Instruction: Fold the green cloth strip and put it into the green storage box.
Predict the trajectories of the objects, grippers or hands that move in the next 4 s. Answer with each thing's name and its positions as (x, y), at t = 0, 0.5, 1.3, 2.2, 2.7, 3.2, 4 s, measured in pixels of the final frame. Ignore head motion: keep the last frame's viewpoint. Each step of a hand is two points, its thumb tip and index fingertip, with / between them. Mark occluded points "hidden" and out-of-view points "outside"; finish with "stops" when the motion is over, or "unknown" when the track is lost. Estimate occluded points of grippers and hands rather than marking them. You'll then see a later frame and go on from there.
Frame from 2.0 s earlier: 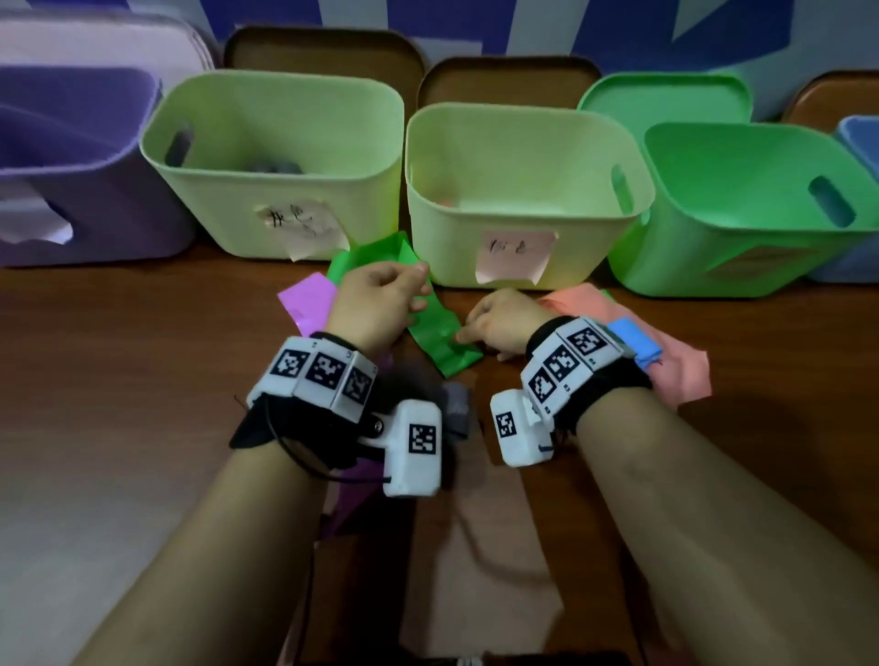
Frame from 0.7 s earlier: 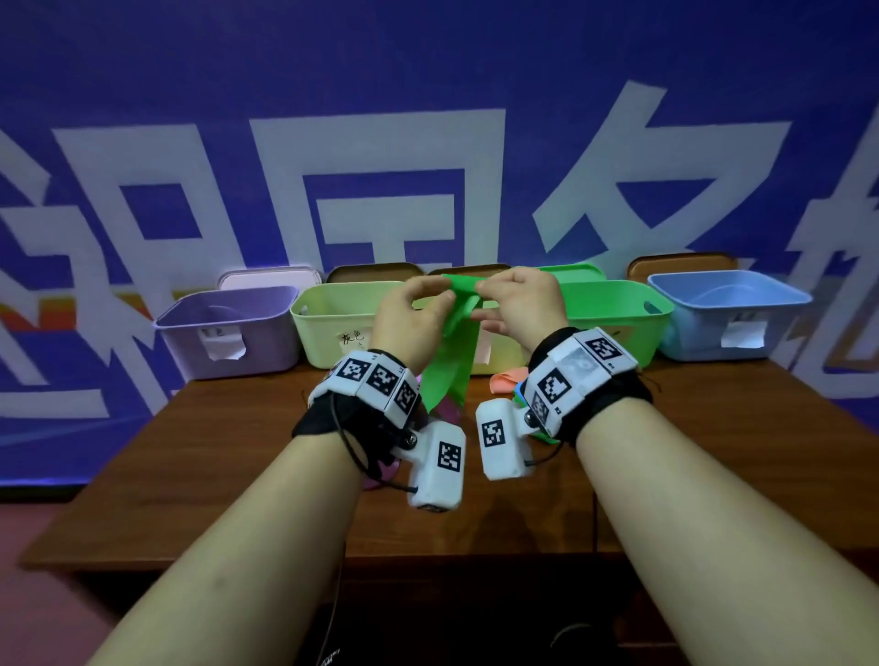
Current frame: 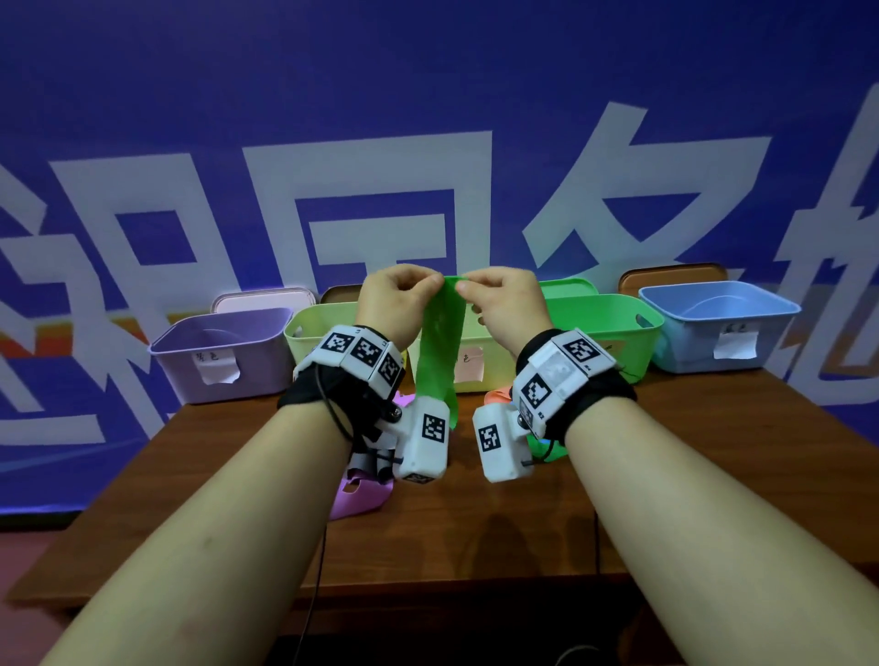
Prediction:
green cloth strip: (439, 350) (444, 283) (511, 334) (456, 399) (454, 409) (486, 504) (491, 515)
left hand: (437, 272)/(443, 276) (436, 198)/(445, 203) (440, 250)/(434, 255) (439, 262)/(442, 273) (455, 277)/(456, 296) (481, 389)/(471, 401) (476, 416)/(477, 423)
right hand: (457, 281)/(456, 273) (460, 208)/(450, 209) (513, 274)/(507, 282) (450, 261)/(446, 275) (464, 268)/(460, 299) (473, 387)/(476, 397) (482, 420)/(479, 421)

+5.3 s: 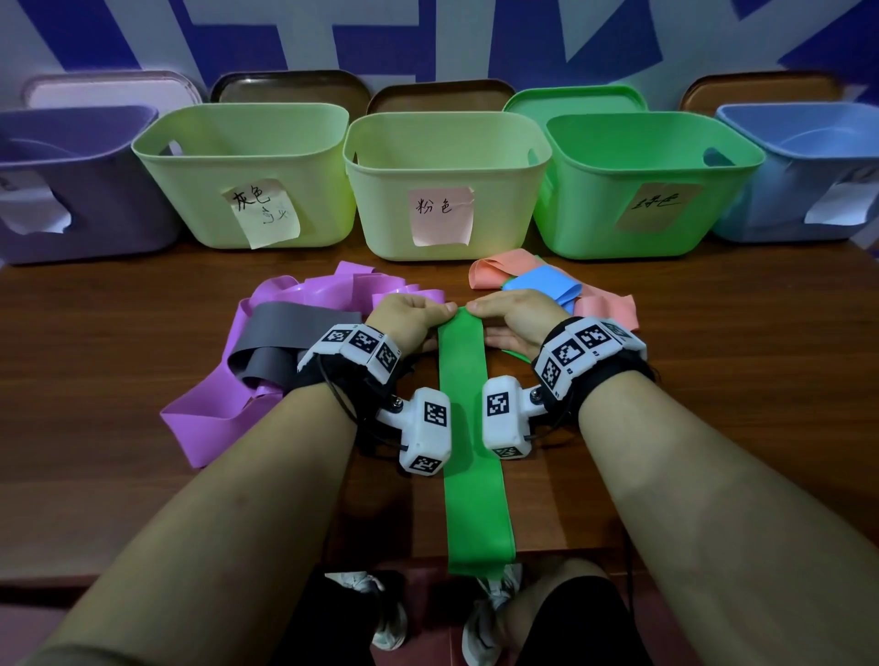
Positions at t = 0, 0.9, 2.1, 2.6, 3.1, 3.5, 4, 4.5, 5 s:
green cloth strip: (468, 437) (470, 435) (470, 442) (472, 437) (471, 428) (469, 418) (471, 412) (470, 401) (469, 393)
left hand: (456, 306)/(453, 323) (455, 311)/(459, 313) (459, 316)/(462, 315) (456, 316)/(459, 311) (460, 314)/(462, 313) (453, 324)/(454, 303) (455, 318)/(460, 307) (459, 318)/(461, 306) (462, 317)/(455, 299)

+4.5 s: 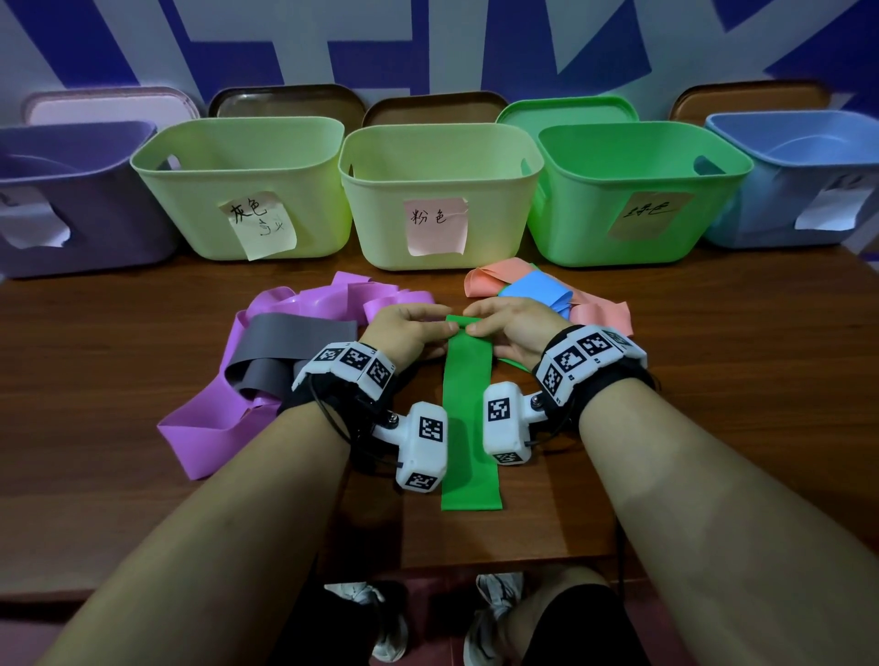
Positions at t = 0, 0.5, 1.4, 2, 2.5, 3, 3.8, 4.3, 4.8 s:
green cloth strip: (467, 409) (465, 401) (463, 389) (456, 375) (457, 364) (450, 353) (448, 333) (454, 328) (456, 328)
right hand: (465, 332)/(457, 317) (464, 322)/(457, 317) (465, 329)/(459, 319) (456, 318)/(456, 314) (462, 320)/(458, 315) (462, 321)/(458, 312) (458, 298)/(455, 312) (456, 298)/(457, 312) (464, 323)/(459, 316)

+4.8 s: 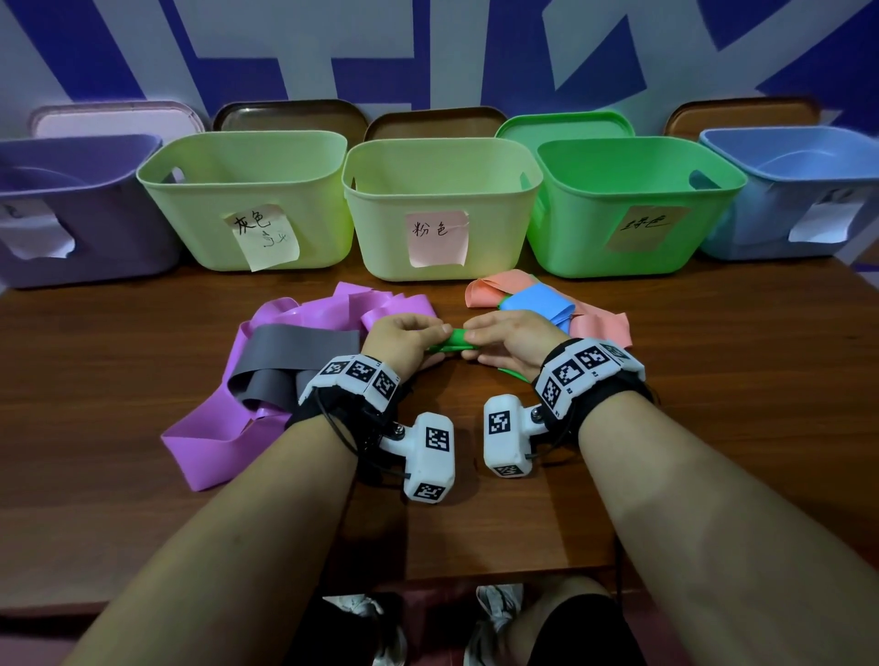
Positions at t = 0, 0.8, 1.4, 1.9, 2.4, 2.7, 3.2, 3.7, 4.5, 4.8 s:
green cloth strip: (457, 338) (455, 316) (466, 255) (416, 153) (414, 74) outside outside (571, 14) (586, 170) (582, 192)
left hand: (447, 326)/(446, 325) (445, 319)/(447, 306) (440, 271)/(435, 264) (401, 193)/(396, 174) (410, 109)/(410, 93) outside outside (567, 36)/(567, 41) (536, 83)/(538, 94) (552, 82)/(554, 92)
right hand: (465, 333)/(460, 326) (466, 321)/(459, 306) (474, 249)/(477, 207) (432, 152)/(436, 107) (427, 88)/(430, 67) outside outside (580, 20)/(569, 21) (578, 159)/(577, 176) (576, 177)/(575, 194)

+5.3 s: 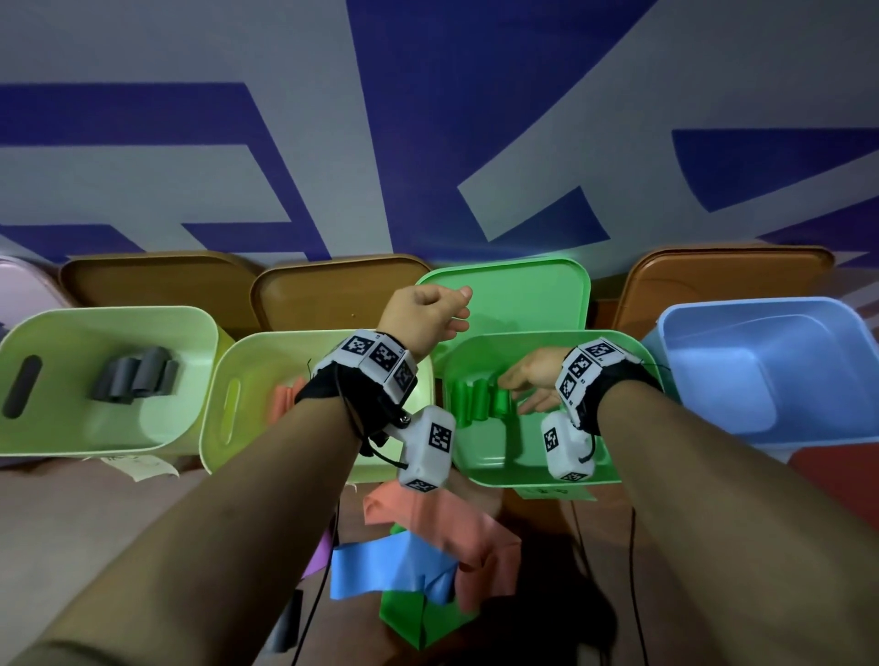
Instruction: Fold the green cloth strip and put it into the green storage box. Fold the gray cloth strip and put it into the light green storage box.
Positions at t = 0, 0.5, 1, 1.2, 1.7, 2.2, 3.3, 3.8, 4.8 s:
gray cloth strip: (286, 623) (286, 623) (286, 623) (286, 623) (286, 623) (286, 623) (212, 611) outside outside
left hand: (466, 289)/(467, 307) (472, 289)/(473, 308) (464, 284)/(467, 303) (460, 280)/(460, 298) (359, 329)/(360, 355) (215, 427)/(220, 448) outside outside unknown
right hand: (500, 386)/(504, 384) (499, 390)/(499, 385) (501, 385)/(504, 381) (503, 375)/(507, 373) (413, 353)/(411, 361) (262, 439)/(248, 463) outside/(233, 628) outside outside

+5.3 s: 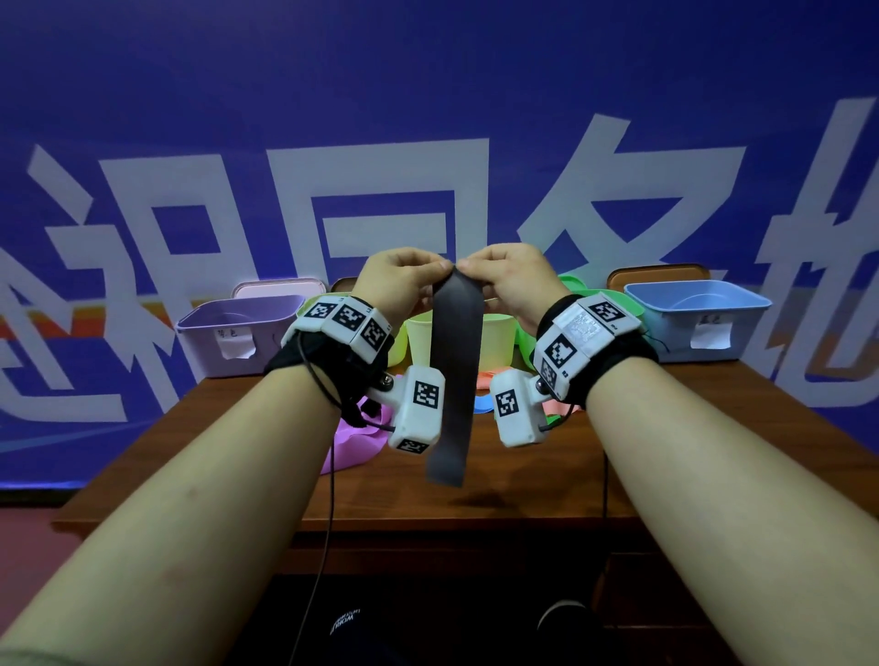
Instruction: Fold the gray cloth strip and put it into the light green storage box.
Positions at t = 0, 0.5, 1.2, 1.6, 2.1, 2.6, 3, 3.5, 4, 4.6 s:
gray cloth strip: (455, 373) (474, 423) (480, 490) (485, 502) (480, 504) (482, 506) (483, 505) (484, 503) (484, 496) (483, 484)
left hand: (448, 266)/(450, 269) (450, 305)/(447, 310) (460, 384)/(461, 381) (470, 402)/(469, 393) stops
right hand: (455, 262)/(457, 271) (457, 307)/(463, 307) (467, 385)/(469, 382) (473, 391)/(470, 395) (478, 401)/(474, 398) (475, 392)/(470, 397) (476, 403)/(473, 396) stops

